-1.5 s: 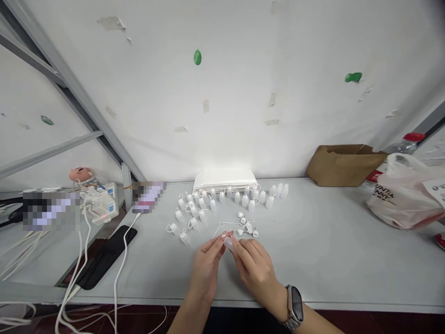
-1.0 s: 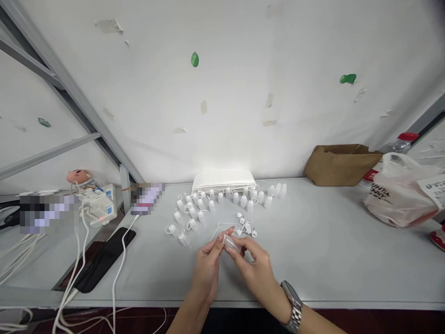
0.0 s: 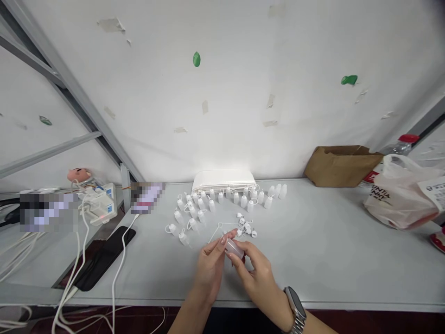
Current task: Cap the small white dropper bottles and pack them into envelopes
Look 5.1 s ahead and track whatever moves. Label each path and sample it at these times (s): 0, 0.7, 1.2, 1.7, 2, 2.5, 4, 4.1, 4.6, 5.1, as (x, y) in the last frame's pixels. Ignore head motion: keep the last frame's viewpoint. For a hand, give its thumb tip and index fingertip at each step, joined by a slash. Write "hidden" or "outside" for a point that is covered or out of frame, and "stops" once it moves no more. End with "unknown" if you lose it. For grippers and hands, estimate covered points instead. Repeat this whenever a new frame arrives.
translucent dropper bottle: (234, 248) (230, 246) (229, 247) (228, 247) (227, 247) (229, 248) (221, 247) (222, 246) (227, 237) (263, 225)
thin white cap tether: (226, 239) (223, 240) (222, 239) (222, 240) (221, 238) (222, 241) (216, 236) (217, 238) (225, 229) (257, 217)
left hand: (225, 235)/(234, 235) (221, 236)/(227, 236) (219, 236)/(225, 234) (221, 234)/(231, 239) (221, 234)/(230, 234) (219, 235)/(230, 239) (214, 230)/(226, 232) (216, 232)/(226, 233) (217, 231)/(226, 227) (240, 235)/(244, 233)
right hand: (232, 254)/(228, 247) (230, 247)/(230, 255) (229, 243)/(227, 255) (228, 248)/(230, 258) (230, 240)/(225, 254) (228, 250)/(229, 255) (224, 245)/(221, 260) (223, 247)/(221, 260) (233, 242)/(230, 252) (266, 229)/(258, 233)

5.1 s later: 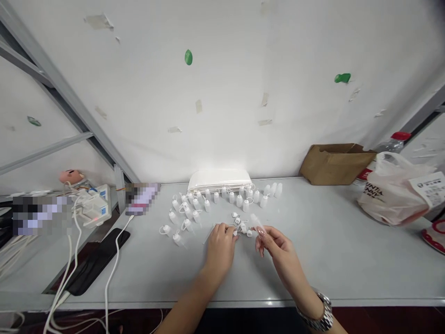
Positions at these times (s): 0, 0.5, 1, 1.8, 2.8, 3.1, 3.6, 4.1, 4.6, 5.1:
translucent dropper bottle: (257, 225) (253, 226) (231, 241) (229, 245) (232, 250) (227, 245) (228, 240) (228, 247) (232, 239) (229, 243)
white nozzle cap: (235, 233) (224, 229) (219, 230) (220, 236) (223, 237) (219, 235) (219, 234) (219, 239) (226, 231) (223, 238)
thin white cap tether: (251, 217) (247, 220) (222, 233) (212, 253) (216, 259) (221, 238) (222, 235) (221, 240) (220, 226) (217, 242)
left hand: (235, 235)/(239, 233) (225, 231)/(227, 222) (219, 229)/(222, 226) (218, 231)/(220, 231) (223, 234)/(226, 233) (219, 231)/(222, 231) (219, 231)/(221, 230) (219, 234)/(220, 234) (209, 230)/(213, 223) (217, 244)/(218, 236)
right hand: (259, 229)/(252, 232) (255, 231)/(249, 235) (231, 247)/(227, 247) (230, 255)/(227, 244) (232, 237)/(225, 253) (231, 239)/(229, 257) (228, 241)/(229, 251) (225, 247)/(225, 251) (234, 238)/(232, 251) (230, 242)/(231, 254)

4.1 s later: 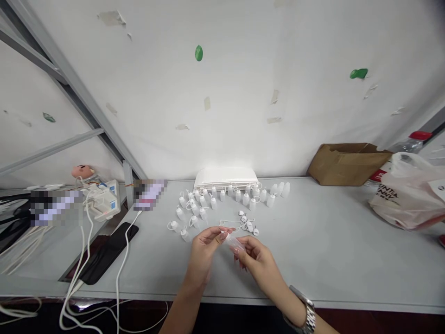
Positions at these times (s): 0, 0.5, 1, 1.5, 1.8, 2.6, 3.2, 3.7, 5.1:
translucent dropper bottle: (236, 245) (241, 238) (237, 241) (249, 247) (249, 255) (248, 254) (246, 250) (246, 249) (225, 246)
white nozzle cap: (227, 237) (234, 229) (232, 236) (238, 239) (234, 249) (233, 249) (232, 247) (233, 249) (215, 249)
thin white cap tether: (229, 238) (228, 224) (225, 240) (231, 249) (227, 262) (227, 262) (229, 258) (234, 261) (212, 258)
left hand: (227, 232)/(228, 232) (217, 227)/(221, 221) (225, 242)/(227, 234) (217, 240)/(221, 241) (221, 244)/(219, 243) (223, 243)/(223, 243) (222, 243)/(228, 248) (225, 245)/(232, 253) (205, 252)/(208, 255)
right hand: (233, 245)/(232, 249) (243, 236)/(240, 249) (238, 240)/(238, 252) (247, 249)/(244, 248) (247, 263)/(244, 253) (246, 262)/(242, 252) (248, 258)/(240, 248) (248, 252)/(240, 248) (236, 246)/(232, 238)

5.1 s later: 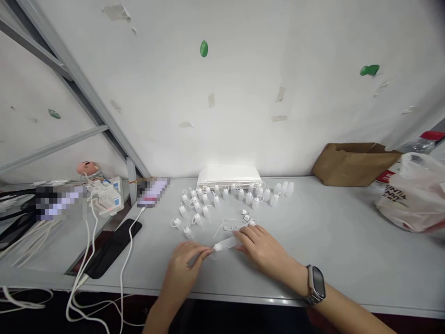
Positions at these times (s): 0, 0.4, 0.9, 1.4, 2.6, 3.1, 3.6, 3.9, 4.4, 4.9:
translucent dropper bottle: (228, 244) (172, 246) (176, 237) stops
white nozzle cap: (218, 247) (167, 246) (173, 235) stops
thin white cap tether: (215, 256) (161, 254) (169, 240) stops
translucent dropper bottle: (289, 189) (289, 189) (289, 189) (290, 189) (299, 196) (297, 218) (270, 228) (262, 234) (243, 241) (242, 244)
thin white cap tether: (218, 231) (218, 231) (218, 231) (218, 231) (218, 231) (220, 230) (222, 229) (231, 231) (239, 223) (238, 221)
left hand: (208, 250)/(210, 253) (159, 247)/(161, 246) (168, 233)/(170, 232) (171, 231)/(173, 230) (241, 252)/(245, 238) (227, 234)/(232, 233) (222, 237)/(226, 227) (228, 232)/(231, 234) (231, 229)/(234, 228) (231, 230)/(234, 231)
right hand: (239, 244)/(235, 237) (242, 241)/(244, 247) (277, 204)/(275, 199) (288, 192)/(293, 189) (295, 198)/(298, 198) (291, 220)/(294, 220) (264, 233)/(264, 232) (256, 239)/(255, 239) (241, 247)/(237, 242) (240, 250)/(239, 244)

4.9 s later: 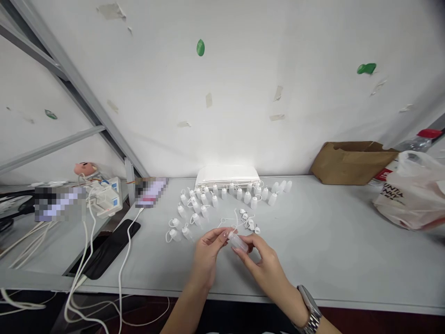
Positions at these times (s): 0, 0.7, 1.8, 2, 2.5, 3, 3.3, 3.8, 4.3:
thin white cap tether: (236, 221) (234, 225) (236, 227) (235, 222) (229, 224) (229, 241) (231, 231) (231, 228) (229, 223)
left hand: (229, 230)/(232, 230) (231, 230)/(237, 230) (225, 229)/(236, 231) (223, 227)/(234, 236) (228, 234)/(236, 233) (225, 237)/(234, 239) (226, 236)/(237, 240) (224, 235)/(231, 235) (223, 234)/(226, 230)
right hand: (239, 249)/(237, 244) (240, 249)/(234, 242) (231, 244)/(231, 248) (231, 242)/(232, 250) (230, 248)/(231, 252) (233, 255)/(229, 249) (230, 249)/(234, 260) (231, 247)/(231, 254) (234, 237)/(234, 259)

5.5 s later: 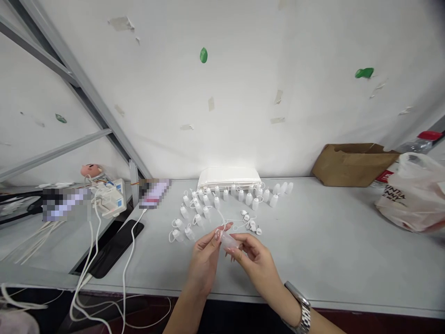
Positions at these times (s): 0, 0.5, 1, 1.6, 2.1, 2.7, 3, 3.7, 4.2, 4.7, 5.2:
thin white cap tether: (222, 221) (226, 256) (223, 232) (228, 223) (219, 235) (235, 224) (222, 228) (226, 236) (221, 236) (223, 236) (225, 238)
left hand: (219, 231)/(226, 229) (222, 234)/(230, 235) (218, 229)/(228, 228) (221, 232)/(230, 230) (219, 233)/(230, 231) (227, 235)/(229, 233) (217, 228)/(228, 229) (224, 233)/(232, 236) (218, 233)/(224, 232) (220, 232)/(228, 230) (227, 235)/(232, 237)
right hand: (229, 245)/(228, 241) (234, 256)/(228, 244) (230, 239)/(228, 251) (234, 240)/(232, 254) (230, 243)/(226, 247) (234, 247)/(229, 242) (233, 236)/(227, 252) (234, 243)/(229, 249) (230, 243)/(228, 254) (231, 242)/(232, 257) (233, 254)/(227, 243)

